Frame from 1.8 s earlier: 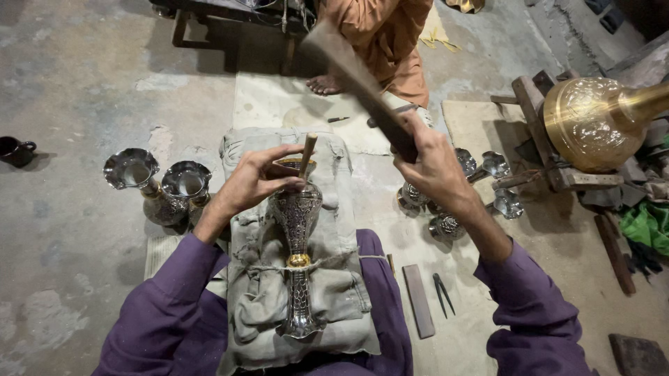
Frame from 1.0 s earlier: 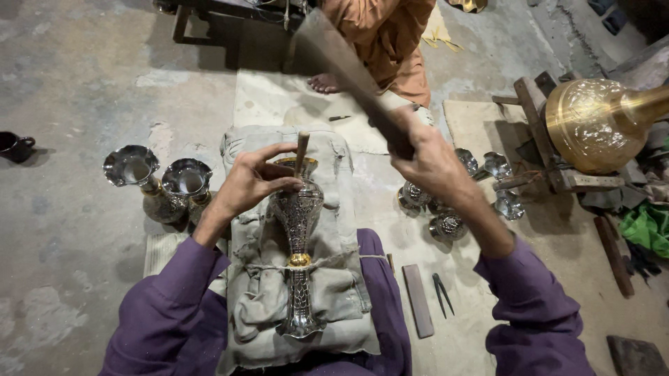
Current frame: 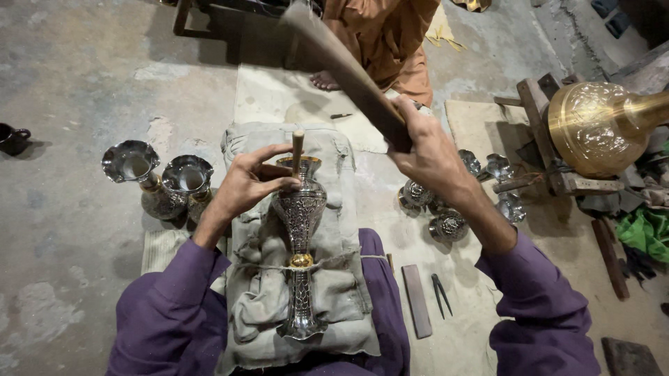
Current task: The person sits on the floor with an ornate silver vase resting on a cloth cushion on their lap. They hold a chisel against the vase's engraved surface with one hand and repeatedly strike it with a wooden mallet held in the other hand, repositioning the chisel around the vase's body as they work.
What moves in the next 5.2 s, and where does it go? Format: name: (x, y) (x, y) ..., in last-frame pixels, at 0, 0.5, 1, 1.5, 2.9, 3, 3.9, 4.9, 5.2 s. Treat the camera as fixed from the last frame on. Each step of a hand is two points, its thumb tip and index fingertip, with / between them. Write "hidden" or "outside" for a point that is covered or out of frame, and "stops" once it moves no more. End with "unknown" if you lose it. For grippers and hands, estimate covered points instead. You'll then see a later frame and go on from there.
flat wooden mallet: (349, 78) (336, 80) (325, 97) (332, 112) (338, 117) (310, 68) (294, 297) (347, 271) (373, 253)
small metal chisel: (297, 155) (294, 156) (291, 157) (289, 159) (284, 160) (284, 161) (239, 322) (213, 256) (272, 162)
left hand: (294, 181)/(297, 142) (292, 183)/(296, 146) (290, 184)/(292, 144) (291, 184)/(293, 146) (286, 183)/(290, 149) (287, 186)/(293, 151) (240, 338)/(247, 306) (217, 286)/(214, 248) (275, 193)/(267, 151)
right hand: (391, 141)/(387, 103) (392, 137)/(384, 105) (393, 131)/(379, 105) (384, 130)/(367, 107) (374, 123)/(359, 106) (377, 121)/(363, 88) (342, 323)/(329, 285) (344, 310)/(350, 289) (328, 297)/(338, 280)

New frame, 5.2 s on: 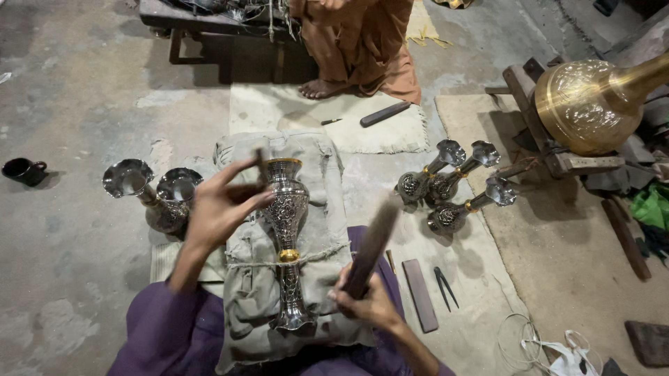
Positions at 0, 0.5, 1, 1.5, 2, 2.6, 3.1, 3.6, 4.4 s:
flat wooden mallet: (371, 251) (377, 190) (409, 148) (404, 138) (402, 144) (403, 143) (398, 129) (396, 126) (403, 113)
small metal chisel: (262, 170) (317, 158) (322, 161) (319, 160) (319, 158) (315, 158) stops
left hand: (267, 198)/(257, 160) (310, 183)/(317, 147) (312, 183)/(326, 151) (311, 182)/(319, 152) (309, 183)/(319, 151) (306, 180)/(313, 149) (304, 184)/(312, 151) stops
right hand: (329, 297)/(338, 280) (374, 220)/(385, 189) (403, 195)/(412, 155) (408, 191)/(410, 149) (412, 191)/(412, 149) (409, 185)/(411, 142) (412, 185)/(408, 143) (411, 181)/(406, 139) (412, 170)/(410, 129)

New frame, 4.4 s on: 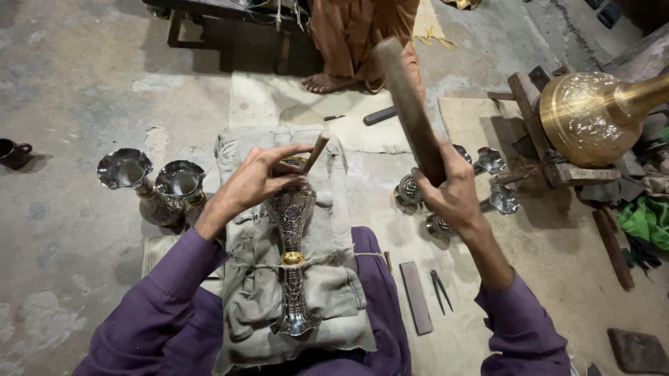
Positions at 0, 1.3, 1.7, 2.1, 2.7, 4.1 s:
flat wooden mallet: (413, 115) (386, 124) (391, 115) (376, 146) (379, 132) (372, 102)
small metal chisel: (315, 155) (307, 156) (309, 156) (308, 159) (305, 155) (299, 155)
left hand: (305, 182)/(313, 146) (297, 183)/(304, 148) (301, 182)/(309, 148) (297, 183)/(309, 150) (297, 180)/(305, 145) (290, 182)/(294, 145)
right hand: (418, 174)/(420, 132) (424, 166)/(415, 124) (425, 162)/(420, 113) (425, 167)/(407, 129) (423, 165)/(406, 122) (415, 147)/(399, 104)

